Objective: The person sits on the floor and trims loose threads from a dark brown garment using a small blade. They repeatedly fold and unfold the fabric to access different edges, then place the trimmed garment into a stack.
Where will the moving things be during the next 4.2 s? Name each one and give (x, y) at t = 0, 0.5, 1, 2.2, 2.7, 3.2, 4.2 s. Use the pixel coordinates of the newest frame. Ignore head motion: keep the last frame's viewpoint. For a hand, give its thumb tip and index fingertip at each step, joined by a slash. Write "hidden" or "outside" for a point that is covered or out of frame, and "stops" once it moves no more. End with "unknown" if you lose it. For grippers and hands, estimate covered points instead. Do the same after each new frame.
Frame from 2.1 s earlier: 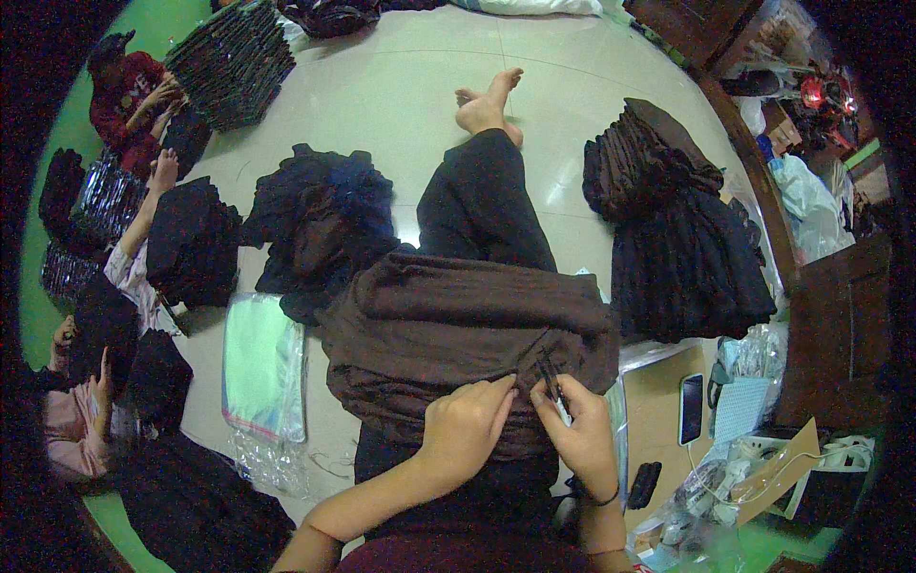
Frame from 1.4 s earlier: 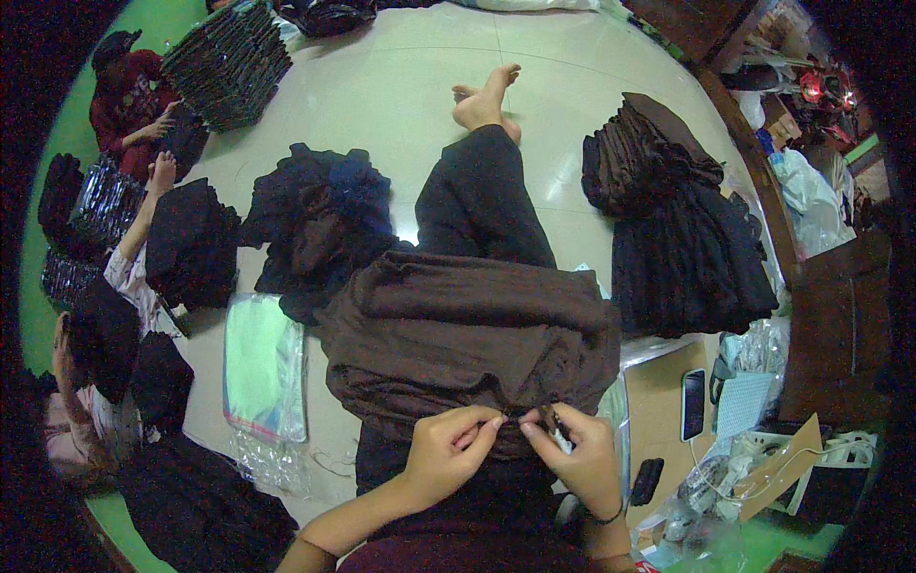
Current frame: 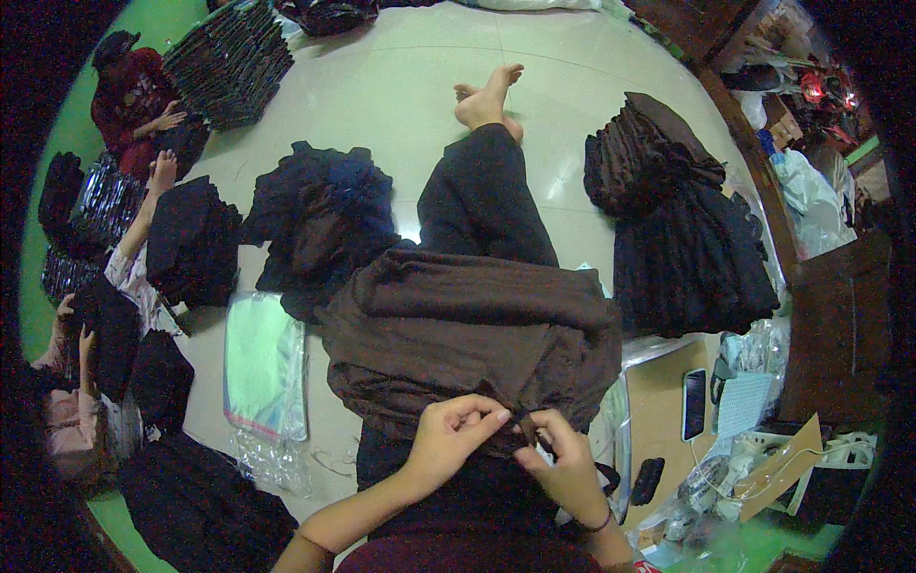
dark brown garment: (472, 350) (473, 349) (474, 350) (449, 353) (450, 348) (457, 348) (462, 345)
small thread snips: (537, 440) (542, 435) (542, 430) (549, 329) (555, 336) (608, 328) (550, 366)
left hand: (505, 416)/(505, 415) (502, 424)/(502, 421) (492, 432)/(488, 427) (382, 401)/(379, 392) (363, 359)/(356, 335) (334, 281)/(355, 284) (353, 348)/(353, 322)
right hand: (514, 445)/(524, 433) (534, 446)/(537, 451) (531, 437)/(535, 449) (532, 333)/(553, 319) (524, 338)/(545, 319) (581, 335)/(586, 319) (547, 381)/(524, 343)

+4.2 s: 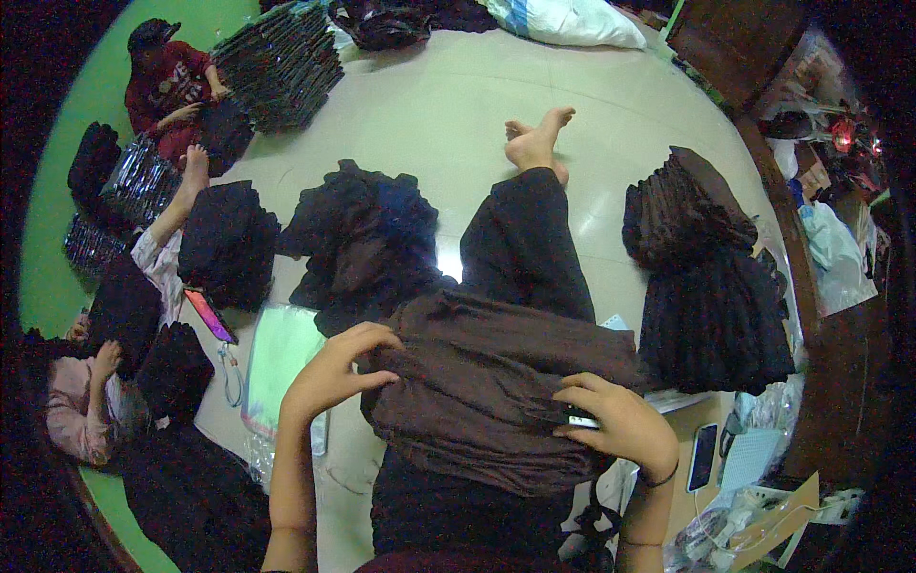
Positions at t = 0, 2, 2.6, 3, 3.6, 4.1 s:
small thread snips: (578, 417) (455, 320) (466, 335) (471, 363) (503, 402) (485, 444)
left hand: (390, 380)/(393, 355) (397, 297)/(396, 293) (368, 356)/(363, 359) (368, 379)/(365, 381) (362, 424)/(363, 416) (366, 398)/(360, 391)
right hand: (573, 431)/(556, 394) (447, 333)/(481, 318) (455, 342)/(493, 334) (461, 376)/(497, 366) (485, 413)/(522, 407) (467, 450)/(500, 444)

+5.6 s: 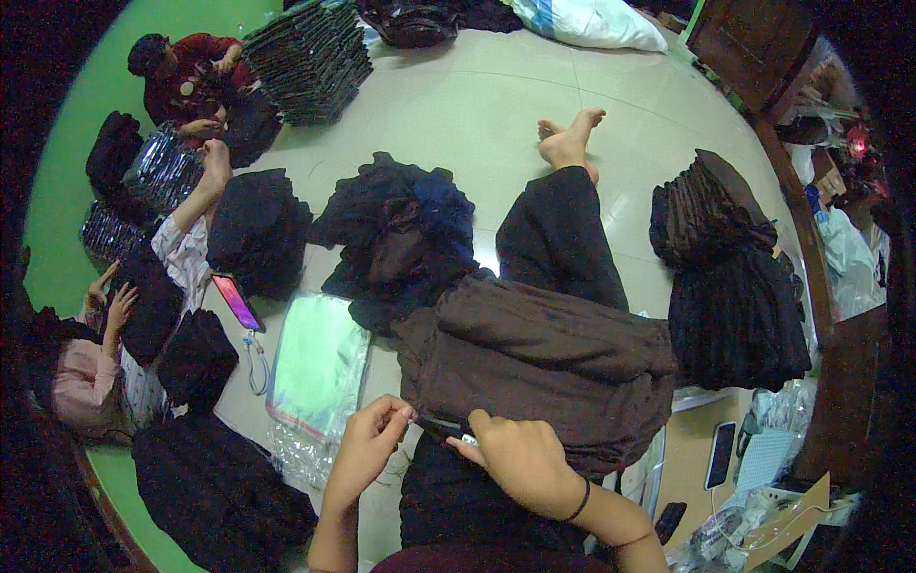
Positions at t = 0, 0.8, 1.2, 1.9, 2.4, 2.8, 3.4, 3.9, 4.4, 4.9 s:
small thread snips: (457, 431) (455, 428) (451, 421) (466, 431) (459, 426) (455, 435) (442, 423) (456, 419) (471, 457) (561, 433)
left hand: (409, 411)/(411, 418) (416, 410)/(416, 410) (410, 408)/(407, 414) (403, 411)/(401, 418) (402, 411)/(402, 417) (401, 411)/(399, 418) (399, 411)/(399, 419) (396, 411)/(393, 419) (375, 439)/(373, 439) (445, 425)/(419, 415)
right hand: (451, 444)/(487, 435) (451, 441)/(485, 437) (450, 435)/(483, 421) (461, 442)/(492, 426) (454, 439)/(489, 426) (450, 446)/(483, 434) (438, 431)/(470, 424) (448, 428)/(482, 422) (463, 472)/(494, 452) (532, 440)/(563, 434)

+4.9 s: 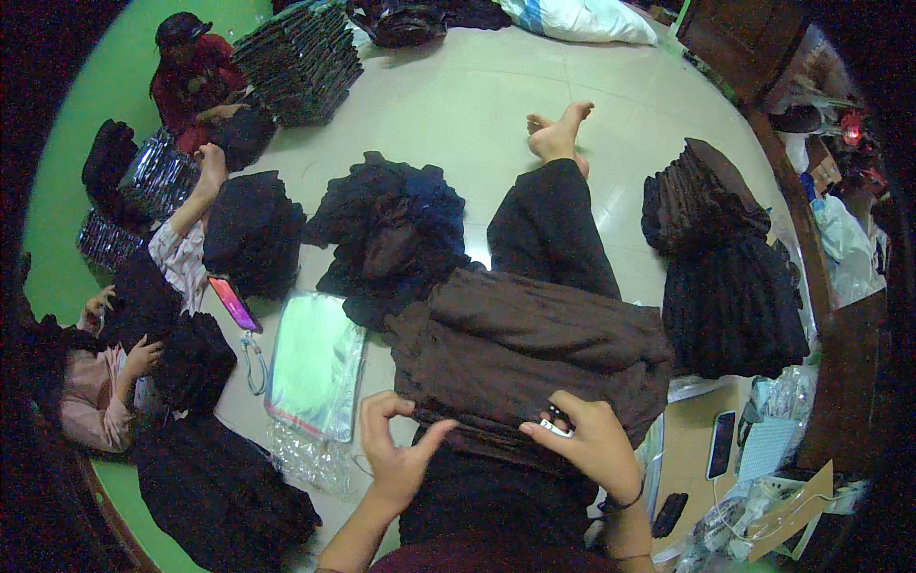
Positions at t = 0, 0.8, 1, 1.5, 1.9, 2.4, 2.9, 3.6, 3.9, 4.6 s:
small thread snips: (554, 423) (593, 419) (669, 396) (653, 384) (665, 334) (628, 330) (505, 290) (509, 309) stops
left hand: (438, 418)/(412, 407) (349, 432)/(349, 424) (389, 392)/(392, 365) (423, 316)/(424, 305) (449, 291)/(447, 278) (448, 305)/(454, 290) (447, 283)/(445, 278) (457, 288)/(456, 285) (454, 279)/(453, 276) (457, 263)/(458, 265)
right hand: (525, 430)/(557, 424) (573, 419)/(592, 392) (655, 407)/(653, 372) (630, 393)/(636, 374) (644, 329)/(649, 334) (594, 326)/(609, 300) (496, 301)/(506, 313) (489, 314)/(507, 320) (493, 322)/(517, 322) (498, 322)/(518, 323)

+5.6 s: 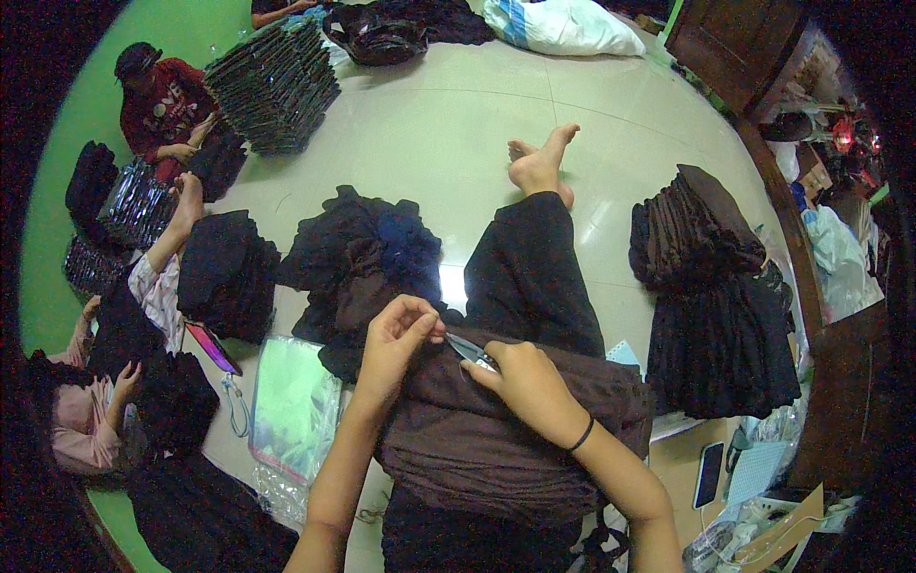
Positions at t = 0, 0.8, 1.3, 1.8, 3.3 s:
small thread snips: (475, 355) (536, 384) (580, 372) (589, 366) (443, 460)
left hand: (432, 314)/(434, 314) (339, 462)/(343, 456) (457, 382)/(463, 365) (349, 440)/(348, 436) (395, 462)/(395, 455)
right hand: (467, 366)/(492, 365) (521, 390)/(550, 385) (559, 374)/(582, 378) (568, 363)/(591, 376) (436, 475)/(469, 465)

